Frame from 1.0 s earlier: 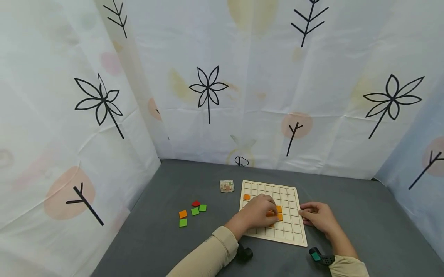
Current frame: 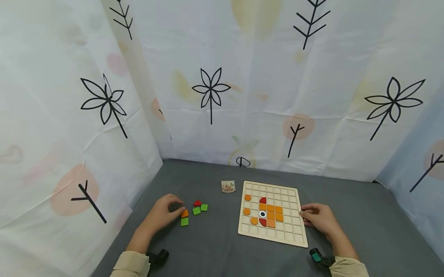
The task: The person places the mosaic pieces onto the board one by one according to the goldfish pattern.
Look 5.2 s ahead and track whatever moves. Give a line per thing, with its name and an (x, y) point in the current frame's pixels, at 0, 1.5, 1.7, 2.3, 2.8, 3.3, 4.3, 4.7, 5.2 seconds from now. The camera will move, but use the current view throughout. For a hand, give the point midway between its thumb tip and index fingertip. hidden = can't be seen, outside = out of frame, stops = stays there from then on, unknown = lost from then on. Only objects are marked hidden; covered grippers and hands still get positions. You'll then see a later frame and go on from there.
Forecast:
orange square tile: (185, 213) (185, 210) (185, 210) (206, 200) (253, 208) (282, 221) (283, 226) stops
left hand: (183, 209) (184, 213) (184, 213) (206, 205) (252, 211) (282, 225) (283, 227) (281, 227) (279, 228)

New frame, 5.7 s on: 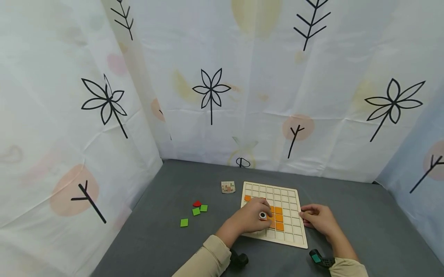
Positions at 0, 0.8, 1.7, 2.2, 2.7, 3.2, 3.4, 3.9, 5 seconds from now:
red quarter-circle tile: (197, 204) hidden (198, 203) (198, 203) (193, 203) (194, 202) (195, 200) (230, 196) (289, 226)
left hand: (271, 222) (211, 206) (198, 206) (196, 205) (193, 206) (194, 205) (196, 204) (232, 199) (292, 229)

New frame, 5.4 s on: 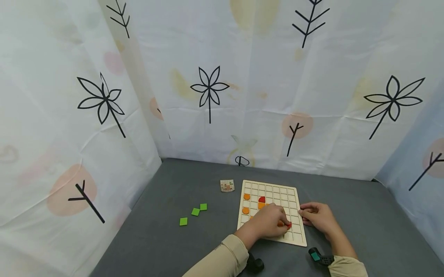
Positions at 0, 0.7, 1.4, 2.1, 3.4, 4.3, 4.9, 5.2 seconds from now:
green square tile: (203, 207) (203, 207) (203, 207) hidden (206, 206) (264, 194) (281, 195) (284, 195)
left hand: (290, 228) (289, 230) (284, 228) (219, 208) (204, 209) (263, 197) (280, 196) (283, 196)

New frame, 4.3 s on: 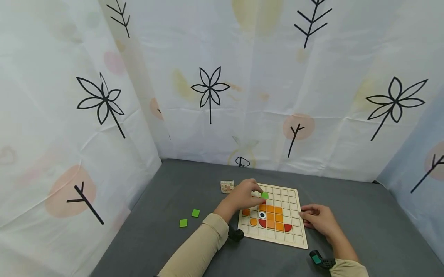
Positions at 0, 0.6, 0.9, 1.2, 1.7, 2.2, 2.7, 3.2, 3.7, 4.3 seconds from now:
green square tile: (265, 195) (281, 196) (284, 196) stops
left hand: (264, 199) (281, 197) (284, 197) (285, 198) (285, 198) (269, 195) (218, 196) (185, 213) (180, 226) (180, 227)

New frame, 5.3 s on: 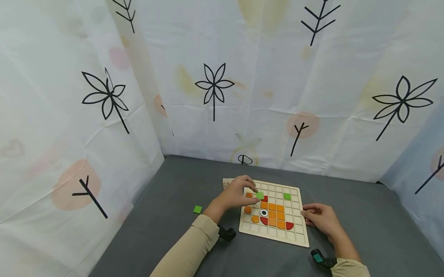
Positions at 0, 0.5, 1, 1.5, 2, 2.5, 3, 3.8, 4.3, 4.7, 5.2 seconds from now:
green square tile: (260, 195) (284, 198) (288, 201) stops
green square tile: (198, 209) (198, 209) (198, 209) (198, 209) (198, 209) (198, 209) (197, 209) (205, 207) (247, 195) (283, 198) (290, 200)
left hand: (257, 199) (283, 202) (288, 203) (286, 203) (261, 196) (209, 200) (196, 212) (203, 210) (246, 198) (281, 201) (290, 202)

